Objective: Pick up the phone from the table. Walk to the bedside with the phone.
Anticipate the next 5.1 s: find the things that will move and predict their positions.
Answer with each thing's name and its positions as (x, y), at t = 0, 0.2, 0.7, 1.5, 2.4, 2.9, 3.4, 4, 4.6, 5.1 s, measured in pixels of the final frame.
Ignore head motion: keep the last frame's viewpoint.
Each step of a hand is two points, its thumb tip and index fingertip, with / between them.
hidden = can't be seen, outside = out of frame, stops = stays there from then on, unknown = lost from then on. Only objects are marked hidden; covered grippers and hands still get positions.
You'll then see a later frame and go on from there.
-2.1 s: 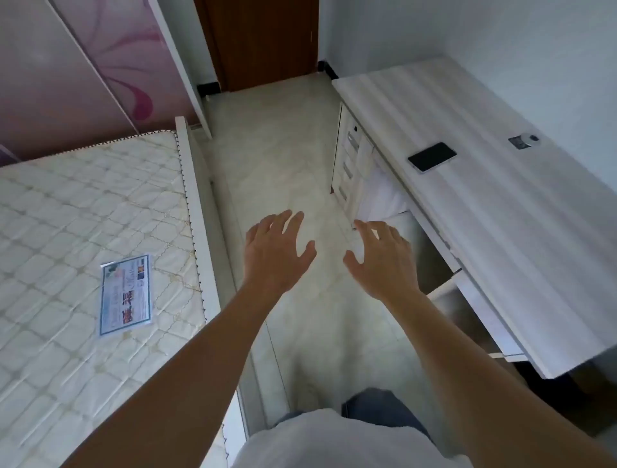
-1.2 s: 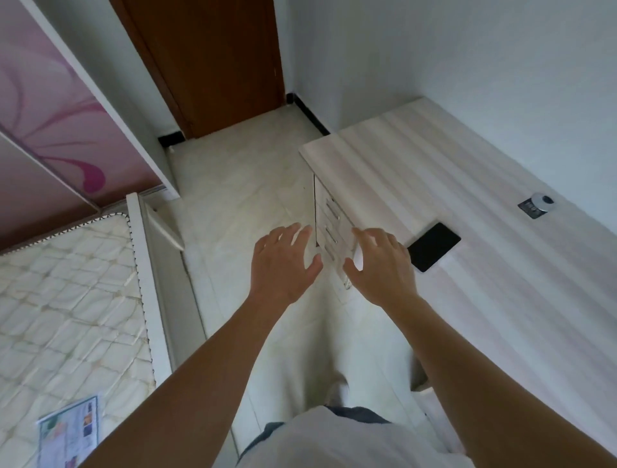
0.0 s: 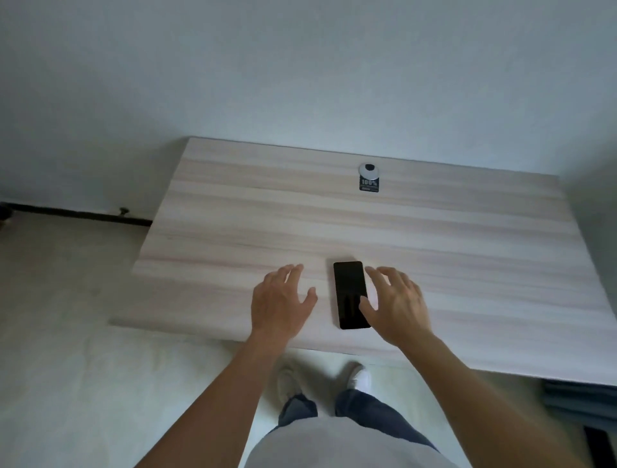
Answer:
black smartphone: (351, 294) (351, 294) (352, 293) (355, 294) (377, 265) (363, 268) (308, 279) (271, 444) outside outside
left hand: (311, 287)/(298, 265) (330, 289)/(317, 269) (358, 295)/(338, 290) (366, 287)/(343, 284) (374, 247)/(369, 253) (359, 248)/(355, 254) (295, 268)/(293, 274) (246, 466)/(251, 467) outside outside
right hand: (362, 301)/(371, 273) (387, 307)/(395, 281) (390, 322)/(394, 294) (389, 322)/(393, 294) (403, 276)/(395, 294) (388, 284)/(380, 302) (338, 286)/(334, 306) (307, 427)/(320, 449) outside outside

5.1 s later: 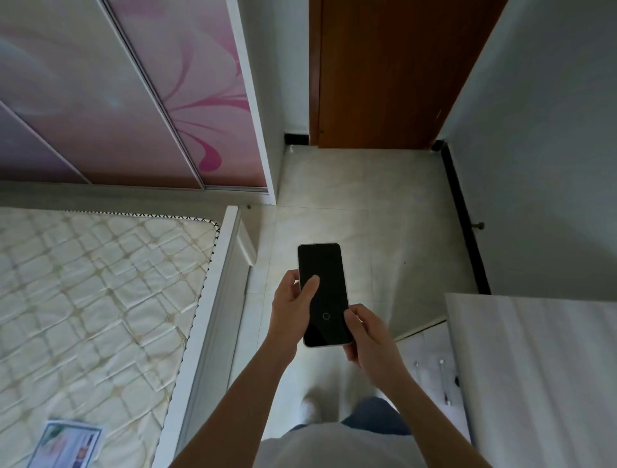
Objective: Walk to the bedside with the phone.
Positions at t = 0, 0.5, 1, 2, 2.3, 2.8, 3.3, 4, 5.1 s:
black smartphone: (325, 294) (328, 195) (313, 138) (202, 79) (171, 81) (138, 65) (90, 59) outside outside
left hand: (314, 277)/(311, 284) (318, 182)/(317, 188) (302, 127)/(302, 135) (193, 77)/(195, 79) (161, 79)/(162, 80) (128, 63)/(131, 66) (81, 61)/(85, 61) outside outside
right hand: (347, 313)/(337, 327) (347, 207)/(341, 216) (330, 146)/(328, 155) (217, 79)/(220, 86) (187, 79)/(192, 87) (153, 62)/(157, 69) (105, 56)/(109, 57) outside outside

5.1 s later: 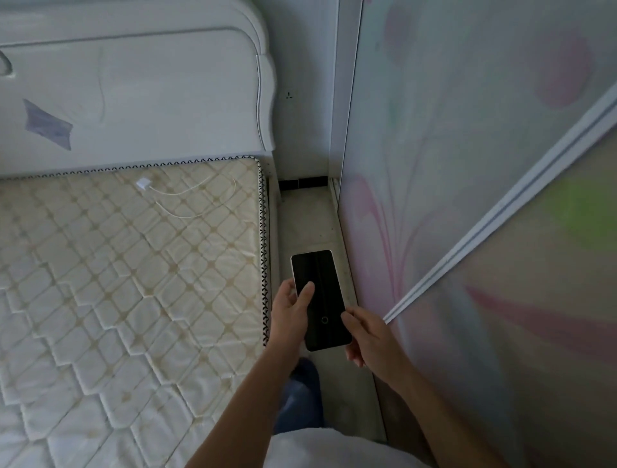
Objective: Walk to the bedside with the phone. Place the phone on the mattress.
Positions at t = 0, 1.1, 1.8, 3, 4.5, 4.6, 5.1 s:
black smartphone: (321, 300) (276, 153) (285, 99) (175, 153) (171, 239) stops
left hand: (311, 286)/(311, 289) (265, 131)/(266, 134) (276, 80)/(276, 85) (161, 141)/(162, 146) (157, 235)/(154, 244) (152, 236)/(145, 246) (143, 235)/(128, 237)
right hand: (342, 316)/(337, 331) (286, 151)/(282, 161) (292, 88)/(290, 99) (183, 137)/(190, 135) (175, 220)/(179, 220) (170, 216)/(174, 216) (150, 191)/(151, 188)

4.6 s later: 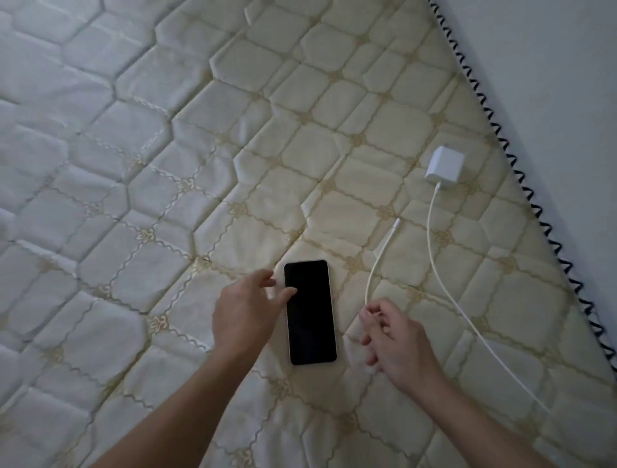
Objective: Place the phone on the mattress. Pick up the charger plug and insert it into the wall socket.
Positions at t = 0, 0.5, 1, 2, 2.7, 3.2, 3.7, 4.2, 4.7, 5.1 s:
white charger plug: (444, 166) (444, 166) (439, 162) (577, 273) hidden hidden outside outside outside outside
white charging cable: (496, 357) (496, 357) (496, 357) (492, 456) outside outside outside outside outside outside
left hand: (293, 283)/(271, 269) (301, 246)/(291, 210) (287, 245)/(285, 214) (329, 271)/(321, 221) unknown
right hand: (362, 312)/(362, 326) (430, 209)/(442, 198) (420, 169)/(461, 157) (560, 278)/(560, 286) unknown

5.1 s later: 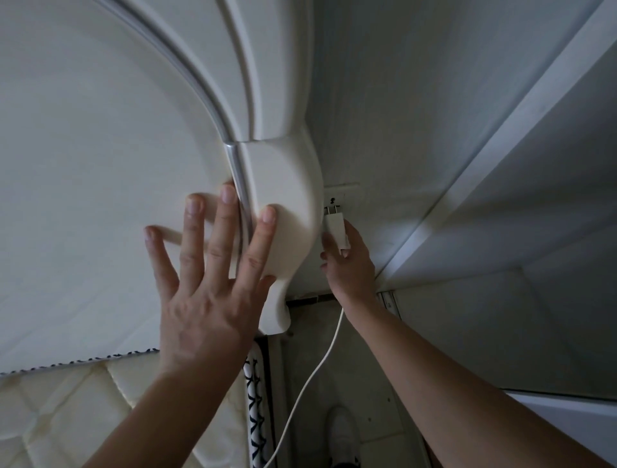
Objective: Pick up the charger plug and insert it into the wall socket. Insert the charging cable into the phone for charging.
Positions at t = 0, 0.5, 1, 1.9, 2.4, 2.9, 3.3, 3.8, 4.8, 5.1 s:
white charging cable: (302, 392) (312, 389) (312, 385) (299, 391) (291, 374) stops
left hand: (265, 269)/(255, 206) (262, 270)/(256, 208) (262, 269)/(260, 210) (266, 270)/(262, 213) (260, 311)/(255, 209) (323, 411)/(255, 181) unknown
right hand: (325, 232)/(336, 219) (327, 227)/(322, 227) (325, 217)/(329, 225) (327, 223)/(329, 241) (335, 227)/(360, 208) (446, 290)/(433, 176) unknown

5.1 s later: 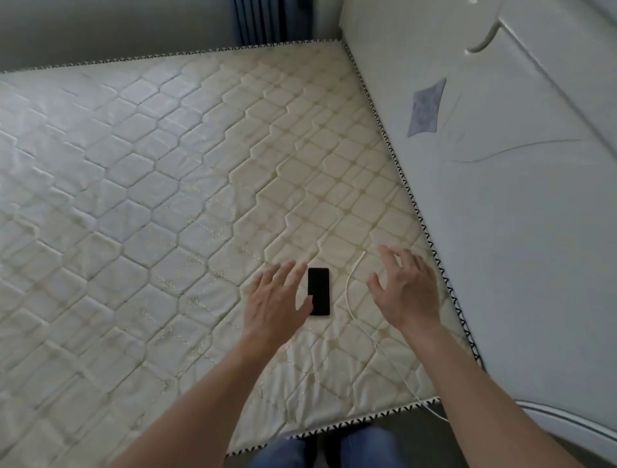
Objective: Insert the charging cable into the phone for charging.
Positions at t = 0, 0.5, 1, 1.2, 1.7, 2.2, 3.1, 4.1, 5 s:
black smartphone: (318, 291) (318, 291) (318, 291) (319, 291) (323, 281) stops
white charging cable: (384, 355) (384, 355) (367, 343) (365, 344) (362, 355) (337, 375) (334, 390) (332, 391) (361, 385)
left hand: (312, 296)/(301, 262) (326, 290)/(324, 270) (322, 307)/(324, 283) (322, 307)/(325, 283) (328, 296)/(329, 273) (327, 287)/(329, 266) (326, 289)/(328, 267) (325, 291)/(328, 267) (324, 295)/(328, 268)
right hand: (375, 277)/(382, 253) (363, 275)/(370, 264) (362, 257)/(366, 260) (361, 252)/(368, 260) (359, 264)/(360, 268) (340, 310)/(338, 312) (328, 311)/(324, 318) stops

